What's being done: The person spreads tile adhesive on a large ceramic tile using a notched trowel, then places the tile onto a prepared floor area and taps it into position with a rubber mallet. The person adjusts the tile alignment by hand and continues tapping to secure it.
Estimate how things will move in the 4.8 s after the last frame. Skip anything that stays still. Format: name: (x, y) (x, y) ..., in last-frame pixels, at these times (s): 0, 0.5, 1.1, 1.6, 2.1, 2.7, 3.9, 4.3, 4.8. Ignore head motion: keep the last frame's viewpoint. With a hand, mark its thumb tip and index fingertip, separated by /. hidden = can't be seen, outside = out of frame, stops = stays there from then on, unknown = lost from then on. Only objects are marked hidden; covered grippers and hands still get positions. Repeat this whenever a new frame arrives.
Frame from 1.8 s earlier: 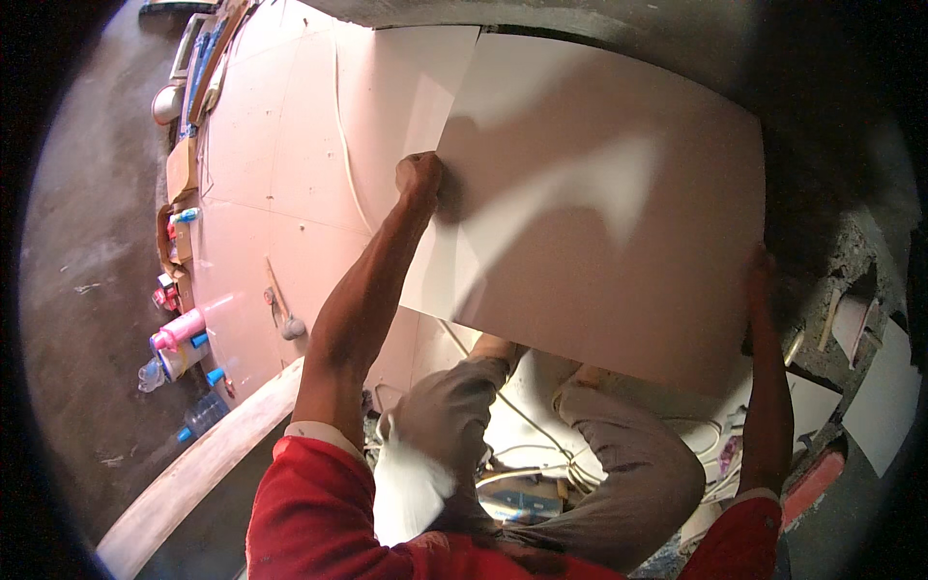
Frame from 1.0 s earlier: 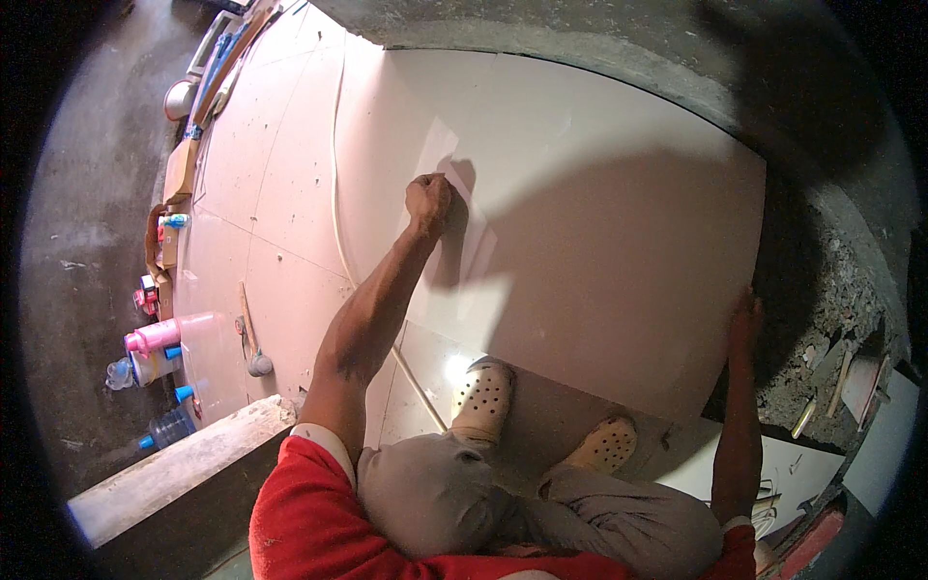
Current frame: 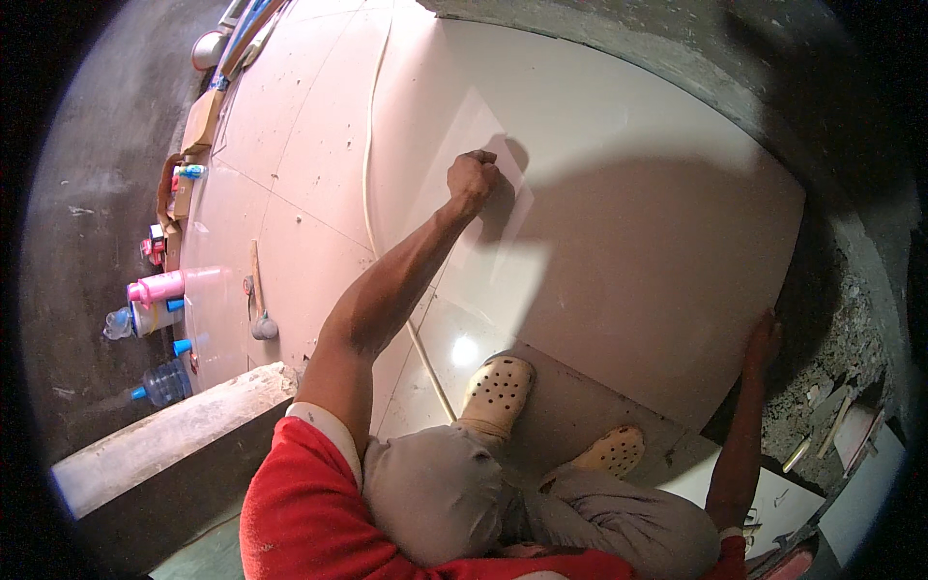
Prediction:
large white ceramic tile: (638, 225) (637, 244) (627, 243) (633, 290) (656, 330) (655, 284) (631, 197) (691, 271) (690, 275)
left hand: (487, 169)/(492, 159) (499, 170)/(497, 170) (500, 160)/(493, 162) (503, 178)/(497, 153) (515, 227)/(485, 183) (513, 233)/(484, 190) (512, 250)/(482, 208) (503, 231)/(474, 188) (492, 218)/(465, 177)
right hand: (770, 311)/(769, 312) (764, 316)/(771, 313) (771, 305)/(774, 310) (761, 322)/(772, 316) (750, 321)/(761, 326) (733, 287)/(754, 272) (552, 145)/(573, 105) (590, 251)/(622, 210) (591, 281)/(627, 245)

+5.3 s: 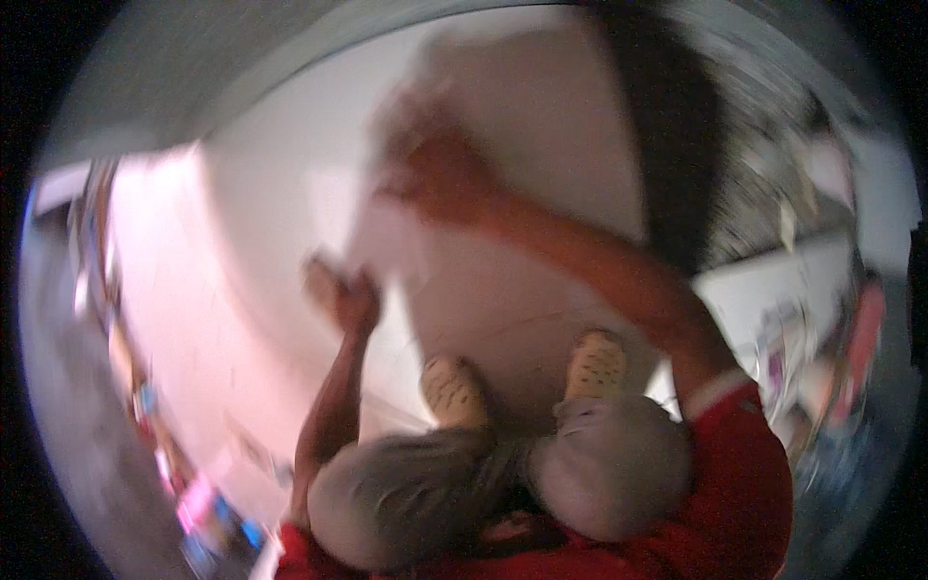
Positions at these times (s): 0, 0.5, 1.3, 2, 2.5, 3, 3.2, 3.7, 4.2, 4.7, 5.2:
large white ceramic tile: (486, 181) (380, 202) (375, 179) stops
left hand: (363, 266)/(315, 255) (377, 262)/(326, 249) (484, 531)/(481, 528) (156, 551)/(169, 531) (224, 543)/(241, 537) (178, 491)/(194, 491) (144, 456)/(157, 458) (54, 308)/(60, 308) (49, 242)/(57, 246) unknown
right hand: (394, 191)/(391, 142) (332, 165)/(316, 123) (823, 382)/(824, 370) (261, 504)/(364, 443) (155, 491)/(200, 499) (66, 353)/(82, 341) (76, 382)/(93, 382) (71, 321)/(84, 332) unknown

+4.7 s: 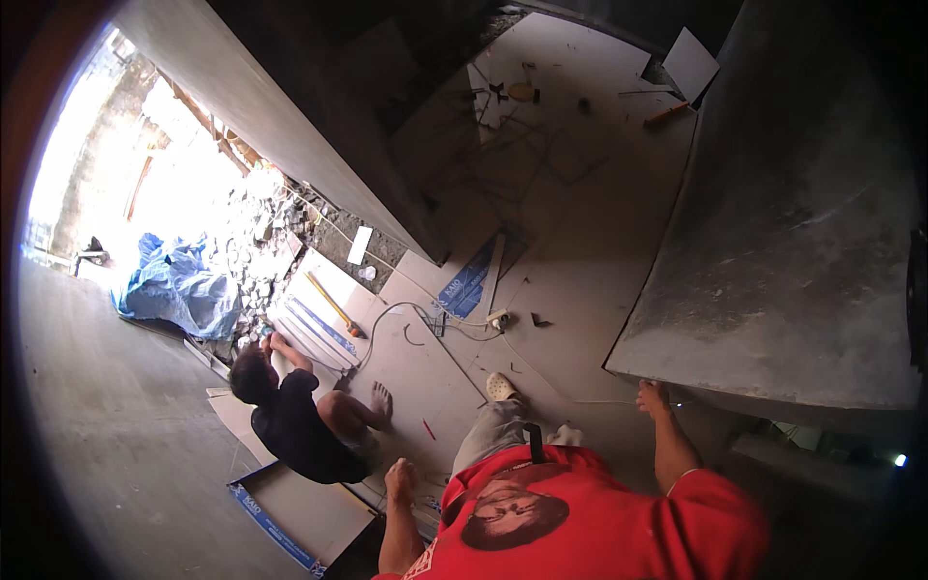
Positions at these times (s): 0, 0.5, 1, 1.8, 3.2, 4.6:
rubber mallet with wooden handle: (703, 477) (703, 477) (703, 477) (703, 477) hidden (788, 385)
left hand: (402, 459)/(408, 463) (431, 388)/(432, 383) (565, 412)/(576, 398) (612, 391)/(621, 393) (550, 570)/(541, 573) (737, 418)/(732, 423)
right hand: (640, 382)/(634, 388) (584, 410)/(588, 410) (523, 392)/(520, 378) (613, 450)/(628, 441) (669, 478)/(671, 480) (786, 409)/(785, 415)

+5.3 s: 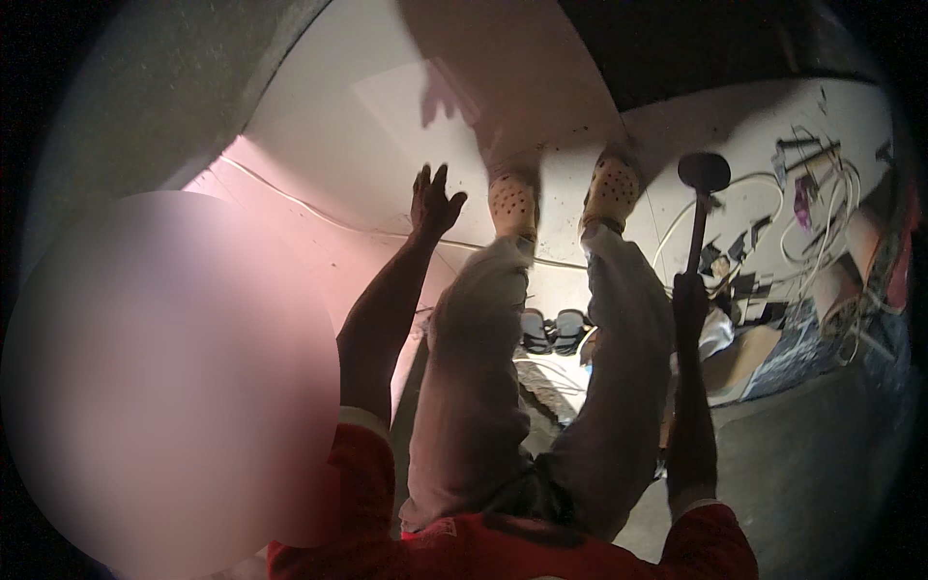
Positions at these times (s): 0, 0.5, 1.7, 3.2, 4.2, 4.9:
rubber mallet with wooden handle: (700, 210) (533, 29) outside (325, 32) (482, 22) (560, 34)
left hand: (464, 195)/(442, 161) (503, 107)/(450, 73) (400, 113)/(361, 130) (385, 114)/(350, 135) (514, 149)/(462, 104) (512, 151)/(467, 102)
right hand: (676, 281)/(678, 278) (595, 60)/(602, 48) outside (410, 39)/(423, 33) (523, 22)/(531, 7) (567, 39)/(576, 30)

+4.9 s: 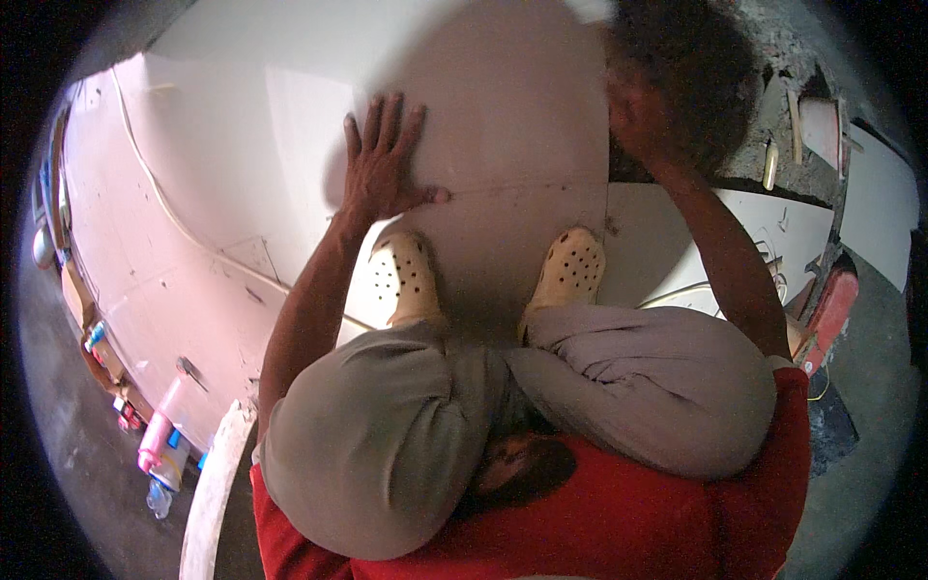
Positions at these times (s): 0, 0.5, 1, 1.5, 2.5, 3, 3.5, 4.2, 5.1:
rubber mallet with wooden handle: (616, 58) outside outside outside (510, 60) stops
metal hand trowel: (771, 148) (771, 148) (771, 148) (771, 148) (761, 139) outside outside outside (653, 192)
left hand: (445, 193)/(417, 105) (448, 203)/(413, 108) (448, 206)/(413, 109) (445, 203)/(415, 109) (413, 209)/(416, 106) (416, 211)/(419, 108) (426, 210)/(426, 107) (424, 207)/(430, 103) (422, 201)/(427, 99)
right hand: (604, 72)/(608, 71) (552, 32)/(566, 39) outside (537, 31)/(550, 38) (752, 147)/(764, 140) (699, 23)/(697, 17) outside (666, 3)/(686, 30) (682, 235)/(687, 223)

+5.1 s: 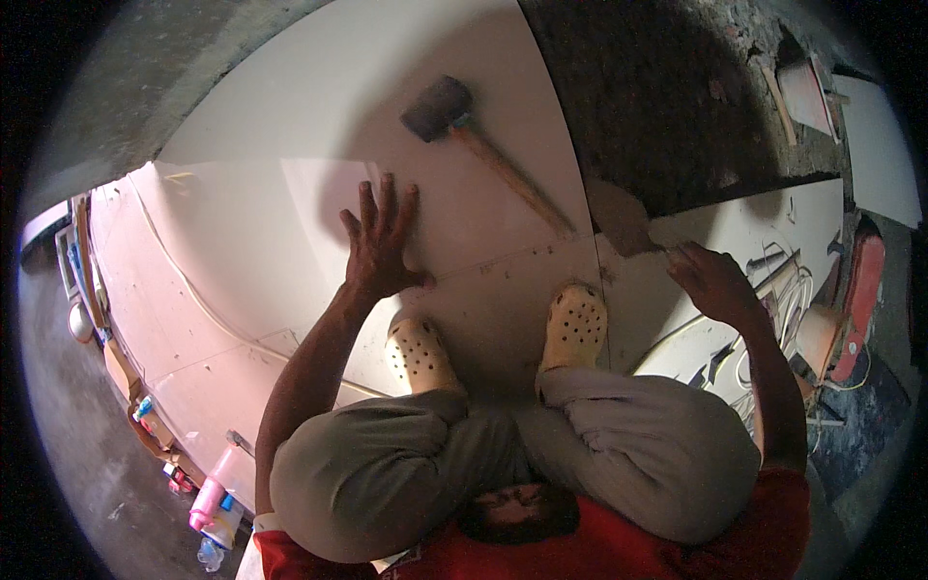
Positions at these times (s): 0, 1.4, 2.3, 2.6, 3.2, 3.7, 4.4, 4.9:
metal hand trowel: (638, 232) outside (589, 44) (657, 75) (637, 129) (631, 153) (622, 30) (680, 32)
right hand: (677, 268)/(682, 253) (575, 10)/(586, 8) (620, 98)/(615, 85) (664, 136)/(664, 125) (646, 184)/(653, 169) (643, 205)/(649, 192) (625, 84)/(634, 76) (676, 73)/(676, 56)

